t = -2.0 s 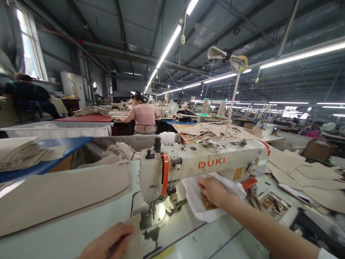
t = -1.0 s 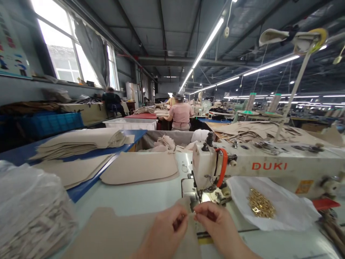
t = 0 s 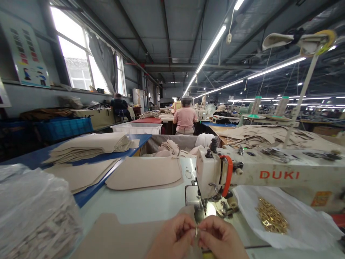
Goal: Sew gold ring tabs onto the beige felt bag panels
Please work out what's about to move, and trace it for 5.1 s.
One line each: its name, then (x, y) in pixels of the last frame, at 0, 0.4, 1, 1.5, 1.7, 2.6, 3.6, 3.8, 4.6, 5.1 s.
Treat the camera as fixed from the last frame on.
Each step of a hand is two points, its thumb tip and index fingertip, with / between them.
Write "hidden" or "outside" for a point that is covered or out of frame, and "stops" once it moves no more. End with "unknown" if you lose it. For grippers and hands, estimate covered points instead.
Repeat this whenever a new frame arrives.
beige felt bag panel: (135, 240) (135, 240) (135, 240) (135, 240) (135, 240) (135, 240) (138, 245) (138, 248) (139, 256) (139, 253)
gold metal ring: (196, 231) (197, 230) (194, 242) (193, 238) (194, 234) (193, 228) (194, 229) (193, 227) hidden hidden
small beige fabric tab: (193, 229) (192, 229) (198, 238) (195, 237) (195, 232) (197, 228) (198, 229) (198, 227) (198, 223) (198, 229)
left hand: (197, 231)/(194, 234) (199, 231)/(193, 230) (187, 247)/(187, 239) (190, 240)/(185, 233) (194, 238)/(186, 232) (195, 233)/(197, 235) (183, 224)/(188, 214) (183, 230)/(190, 219) (193, 226)/(198, 234) (191, 227)/(197, 235)
right hand: (198, 232)/(199, 233) (200, 231)/(199, 231) (192, 254)/(197, 239) (200, 238)/(200, 247) (200, 233)/(201, 244) (199, 236)/(199, 240) (202, 232)/(201, 237) (200, 230)/(201, 233) (197, 226)/(200, 231) (211, 245)/(206, 249)

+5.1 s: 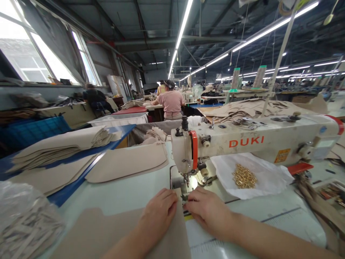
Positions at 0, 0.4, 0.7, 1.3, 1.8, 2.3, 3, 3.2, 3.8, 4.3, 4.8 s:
beige felt bag panel: (123, 232) (125, 230) (125, 229) (129, 226) (127, 227) (124, 232) (143, 206) (145, 203) (146, 200) (142, 208) (143, 209)
left hand: (173, 201)/(178, 206) (174, 201)/(179, 206) (175, 199)/(180, 205) (177, 198)/(182, 205) (177, 198)/(182, 206) (175, 204)/(183, 204) (185, 187)/(192, 190) (186, 185)/(192, 187) (186, 184)/(190, 186) (183, 190)/(189, 185) (184, 192)/(189, 186)
right hand: (190, 211)/(187, 214) (195, 232)/(192, 229) (183, 227)/(187, 225) (182, 232)/(184, 229) (182, 226)/(183, 223) (182, 221)/(182, 217) (191, 204)/(191, 200) (192, 202)/(190, 199) (191, 200)/(191, 197) (190, 206)/(192, 204) (190, 208)/(192, 205)

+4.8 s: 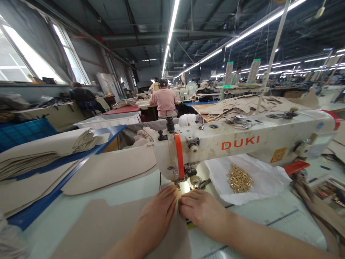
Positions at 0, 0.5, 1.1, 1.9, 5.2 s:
beige felt bag panel: (124, 227) (125, 222) (126, 223) outside outside
left hand: (174, 201)/(181, 193) (174, 200)/(180, 192) (174, 197)/(180, 190) (155, 232)/(166, 209) unknown
right hand: (182, 219)/(184, 216) (181, 213)/(182, 212) (183, 211)/(183, 210) (173, 240)/(170, 241) (166, 244)/(156, 242)

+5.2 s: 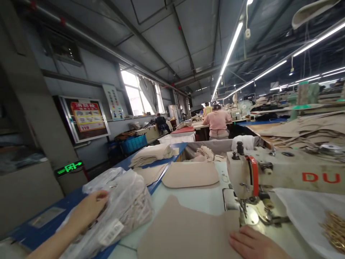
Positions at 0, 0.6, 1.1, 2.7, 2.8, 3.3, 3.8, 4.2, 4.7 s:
beige felt bag panel: (189, 232) (192, 233) (195, 234) (186, 217) stops
small beige fabric tab: hidden hidden (180, 216) (229, 204) (229, 204) (230, 206) (237, 219) (236, 216) (240, 227)

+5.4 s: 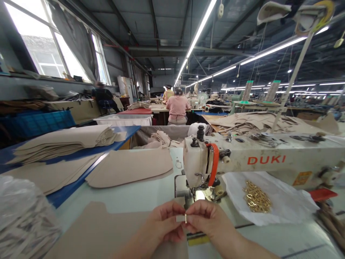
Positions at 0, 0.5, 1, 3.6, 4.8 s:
beige felt bag panel: (116, 233) (116, 233) (116, 233) (123, 253) (128, 242)
gold metal ring: (186, 218) (179, 229) (181, 221) hidden hidden
small beige fabric tab: (181, 218) (182, 225) (184, 218) (186, 209) (188, 217)
left hand: (187, 217)/(183, 215) (178, 234)/(178, 228) (180, 227)/(176, 223) (181, 218)/(185, 229) (184, 216)/(188, 224)
right hand: (186, 218)/(188, 218) (180, 234)/(185, 226) (191, 225)/(192, 228) (185, 213)/(189, 220) (188, 256)/(192, 256)

